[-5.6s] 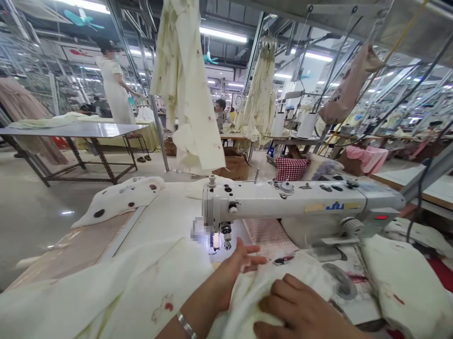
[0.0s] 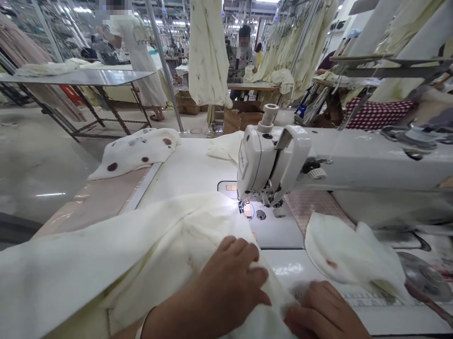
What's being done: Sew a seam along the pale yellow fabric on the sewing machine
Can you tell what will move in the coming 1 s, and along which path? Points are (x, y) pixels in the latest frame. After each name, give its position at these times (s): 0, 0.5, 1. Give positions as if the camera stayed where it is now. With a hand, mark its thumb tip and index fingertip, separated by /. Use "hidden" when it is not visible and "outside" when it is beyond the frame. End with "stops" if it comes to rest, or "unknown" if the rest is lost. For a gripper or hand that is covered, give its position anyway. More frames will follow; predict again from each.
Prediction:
large pale yellow printed garment: (163, 259) (162, 260) (143, 236)
left hand: (270, 293)/(262, 276) (261, 273)/(260, 248) (235, 233)/(237, 208)

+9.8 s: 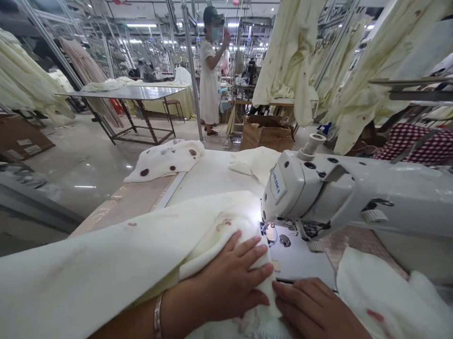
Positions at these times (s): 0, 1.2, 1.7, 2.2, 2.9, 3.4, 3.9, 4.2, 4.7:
large pale yellow printed garment: (166, 247) (151, 227) (132, 284) (91, 324) (99, 336) (51, 327) (127, 281) (126, 280) outside
left hand: (271, 306)/(274, 272) (255, 222)/(255, 219) (245, 284)/(245, 279) outside/(252, 333) outside (215, 288)/(224, 304) (248, 250)/(244, 228) (243, 250)/(240, 250) (193, 274)/(206, 284)

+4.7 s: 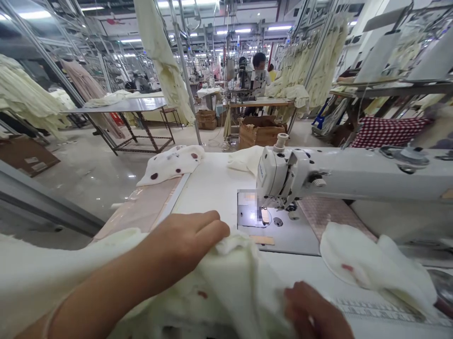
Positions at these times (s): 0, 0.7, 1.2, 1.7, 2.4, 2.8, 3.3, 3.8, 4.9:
large pale yellow printed garment: (166, 297) (158, 252) (163, 255) (170, 240) (179, 238) (184, 240) (185, 237) (183, 225) (178, 230)
left hand: (206, 230)/(215, 237) (249, 231)/(245, 228) (250, 224)/(250, 227) (260, 244)/(255, 226) (260, 237)/(259, 231) (258, 243)/(255, 249) (263, 251)/(265, 240) (255, 219)/(254, 217) (253, 248)/(260, 254)

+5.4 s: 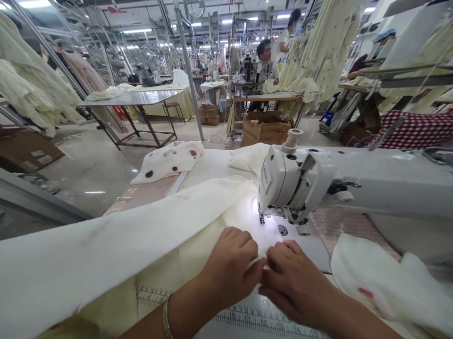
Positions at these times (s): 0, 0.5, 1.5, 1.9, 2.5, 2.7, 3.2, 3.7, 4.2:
large pale yellow printed garment: (166, 243) (162, 242) (166, 227) (168, 228) (169, 232) (168, 233) (171, 228) (169, 230) (162, 236)
left hand: (260, 259)/(254, 264) (250, 271)/(253, 273) (258, 237)/(258, 228) (258, 231)/(258, 221) (259, 234)/(258, 231) (261, 237)/(259, 243) (263, 230)/(260, 233) (250, 234)/(251, 233) (252, 241)/(256, 231)
right hand: (265, 285)/(265, 280) (269, 277)/(263, 275) (271, 246)/(266, 240) (267, 247)/(264, 243) (267, 250)/(266, 253) (278, 231)/(275, 237) (282, 234)/(278, 231) (283, 233)/(278, 232) (271, 255)/(263, 252)

